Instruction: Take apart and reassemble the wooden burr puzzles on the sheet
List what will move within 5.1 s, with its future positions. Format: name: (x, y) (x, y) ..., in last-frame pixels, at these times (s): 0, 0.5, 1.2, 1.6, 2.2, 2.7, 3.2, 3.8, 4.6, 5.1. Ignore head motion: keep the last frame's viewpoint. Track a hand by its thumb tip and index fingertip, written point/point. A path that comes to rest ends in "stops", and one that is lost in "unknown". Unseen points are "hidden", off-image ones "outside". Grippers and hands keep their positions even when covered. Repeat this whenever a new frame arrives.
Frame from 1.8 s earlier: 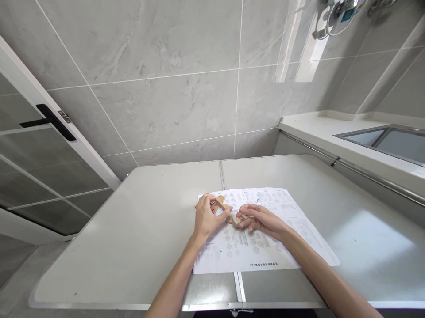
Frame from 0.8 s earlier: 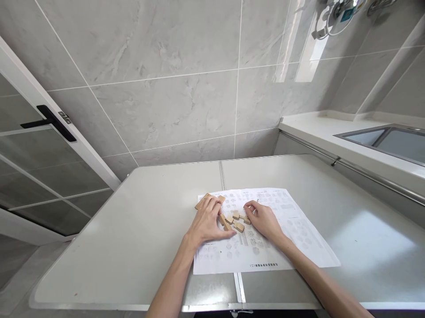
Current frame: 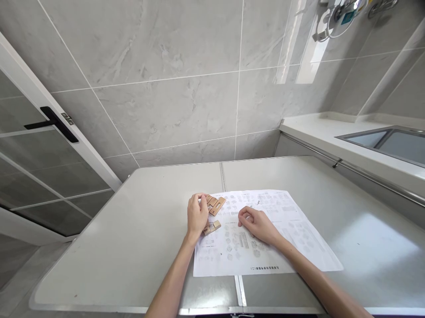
dark wooden piece with closed slot: (218, 206) (218, 206) (218, 206) (218, 206) (218, 206) (218, 206) (218, 206) (229, 204) (234, 213) (240, 211)
dark notched wooden piece: (212, 204) (212, 204) (212, 204) (212, 204) (212, 204) (212, 204) (212, 204) (219, 204) (225, 211) (225, 211)
dark notched wooden piece: (207, 199) (207, 199) (207, 199) (207, 199) (207, 199) (207, 199) (208, 197) (215, 199) (221, 202) (224, 197)
left hand: (203, 197)/(207, 199) (201, 203)/(205, 201) (185, 198)/(188, 197) (191, 200)/(194, 200) (191, 200)/(194, 199) (192, 200)/(195, 200) (213, 208)/(210, 203) (221, 215)/(217, 202) (217, 206)/(215, 214) (218, 203)/(218, 210)
right hand: (239, 218)/(240, 222) (240, 221)/(239, 225) (240, 221)/(238, 226) (240, 220)/(238, 225) (241, 220)/(238, 224) (240, 220)/(238, 224) (240, 219)/(239, 224) (240, 219)/(238, 223) (234, 222)/(234, 206) (237, 220)/(238, 203)

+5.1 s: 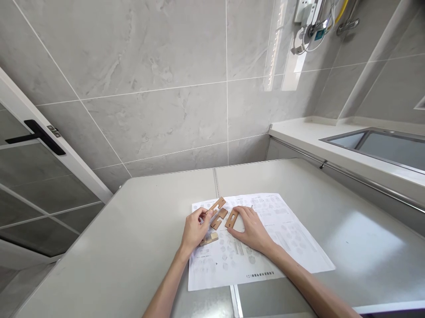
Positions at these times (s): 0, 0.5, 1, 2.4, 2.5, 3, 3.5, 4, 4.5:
dark wooden piece with closed slot: (232, 219) (233, 219) (232, 218) (234, 209) (235, 211) (233, 218) stops
dark notched wooden piece: (219, 219) (219, 219) (220, 217) (226, 213) (226, 214) (225, 217) stops
left hand: (212, 211)/(212, 218) (206, 214)/(205, 218) (218, 224)/(213, 223) (216, 212)/(213, 225) (215, 212)/(211, 224) (217, 215)/(211, 225) (217, 215)/(215, 225) (220, 216)/(213, 228) (220, 215)/(219, 225)
right hand: (232, 227)/(233, 211) (233, 227)/(233, 211) (233, 227)/(233, 211) (239, 222)/(232, 200) (238, 225)/(231, 201) (236, 232)/(228, 205) (237, 233)/(229, 205) (240, 235)/(230, 207) (237, 238)/(230, 206)

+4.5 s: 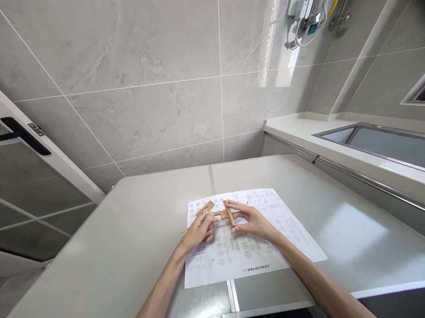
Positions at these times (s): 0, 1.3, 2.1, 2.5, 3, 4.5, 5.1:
dark wooden piece with closed slot: (230, 215) (228, 218) (227, 219) (228, 220) (224, 226) (202, 203) (212, 206)
dark notched wooden piece: (222, 215) (222, 216) (223, 218) (224, 218) (224, 222) (203, 206) (211, 212)
dark notched wooden piece: (207, 208) (207, 208) (207, 208) (207, 208) (207, 208) (221, 207) (235, 197)
left hand: (215, 212)/(215, 222) (218, 214)/(215, 225) (219, 216)/(214, 227) (220, 215)/(215, 227) (220, 220)/(216, 233) (203, 207)/(209, 211) (210, 212)/(217, 212)
right hand: (232, 235)/(225, 204) (230, 239)/(222, 209) (229, 240)/(221, 210) (229, 241)/(221, 210) (227, 247)/(216, 216) (224, 207)/(227, 210) (236, 194)/(236, 198)

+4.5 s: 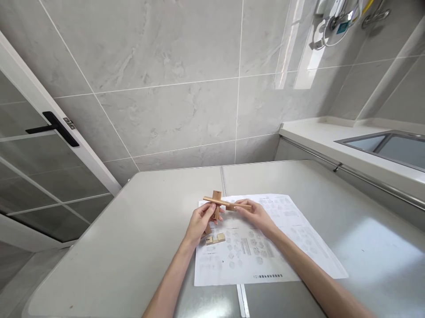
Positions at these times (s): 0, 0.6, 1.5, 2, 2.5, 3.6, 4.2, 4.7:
dark wooden piece with closed slot: (216, 201) (225, 204) (221, 206) (221, 206) (221, 207) (232, 210) (230, 206) (236, 200)
dark notched wooden piece: (216, 204) (224, 211) (226, 211) (225, 213) (226, 213) (233, 216) (231, 209) (236, 200)
dark notched wooden piece: (236, 207) (250, 197) (235, 205) (234, 206) (233, 203) (229, 209) (227, 205) (236, 200)
left hand: (217, 205)/(222, 210) (224, 210)/(230, 211) (225, 212)/(232, 212) (225, 213)/(230, 217) (225, 212)/(227, 220) (231, 217)/(233, 228) (231, 217)/(232, 224) (223, 206)/(227, 219)
right hand: (237, 207)/(240, 211) (250, 195)/(250, 199) (242, 205)/(230, 202) (243, 207)/(233, 206) (241, 205)/(234, 209) (238, 212)/(230, 216) (237, 211)/(228, 212) (242, 205)/(241, 212)

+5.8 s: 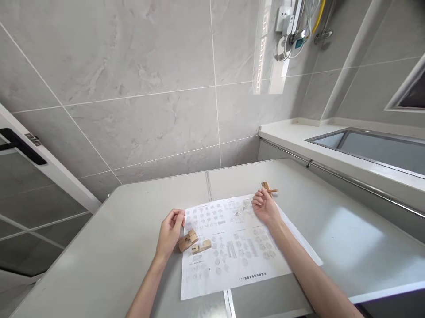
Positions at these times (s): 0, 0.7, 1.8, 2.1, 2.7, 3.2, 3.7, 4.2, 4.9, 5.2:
pale notched wooden block: (201, 246) (204, 245) (224, 226) (225, 223) (227, 215) (220, 223) (218, 227) stops
pale notched wooden block: (192, 238) (194, 241) (213, 227) (213, 228) (214, 226) (216, 229) (217, 230) stops
pale notched wooden block: (185, 243) (188, 245) (211, 226) (208, 228) (213, 234) stops
left hand: (185, 212)/(185, 220) (197, 251)/(194, 231) (216, 243)/(211, 215) (211, 241)/(207, 215) (221, 236)/(212, 213) (223, 237)/(213, 214) (225, 240)/(215, 215) (225, 241)/(216, 216) (225, 241)/(217, 218) (225, 242)/(217, 219)
right hand: (260, 186)/(263, 194) (224, 214)/(225, 217) (221, 237)/(220, 221) (223, 235)/(220, 216) (227, 217)/(224, 218) (226, 226)/(222, 227) (222, 229)/(224, 223) stops

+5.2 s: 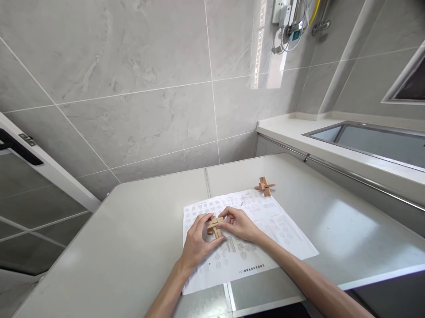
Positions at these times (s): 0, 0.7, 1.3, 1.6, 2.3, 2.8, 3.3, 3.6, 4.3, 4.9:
pale notched wooden block: (215, 222) (215, 219) (200, 212) (202, 210) (211, 218) (213, 218) (216, 218) (221, 222) (218, 222) (235, 203)
pale notched wooden block: (216, 228) (217, 225) (203, 215) (204, 215) (214, 224) (216, 224) (218, 225) (222, 228) (218, 226) (235, 203)
pale notched wooden block: (210, 231) (210, 231) (210, 231) (215, 218) (216, 222) (215, 223) (216, 224) (218, 227) (216, 225) (232, 205)
left hand: (222, 237)/(215, 215) (221, 234)/(212, 212) (209, 220)/(194, 206) (210, 221)/(195, 206) (218, 231)/(207, 212) (220, 234)/(209, 212) (222, 234)/(213, 213) (226, 240)/(217, 216) (223, 237)/(211, 213) (219, 230)/(209, 209)
right hand: (217, 224)/(221, 220) (220, 219)/(221, 218) (213, 243)/(208, 222) (216, 221)/(217, 213) (221, 218)/(217, 216) (224, 219)/(218, 219) (224, 223)/(218, 222) (226, 230)/(221, 222) (221, 220)/(231, 232) (239, 202)/(242, 215)

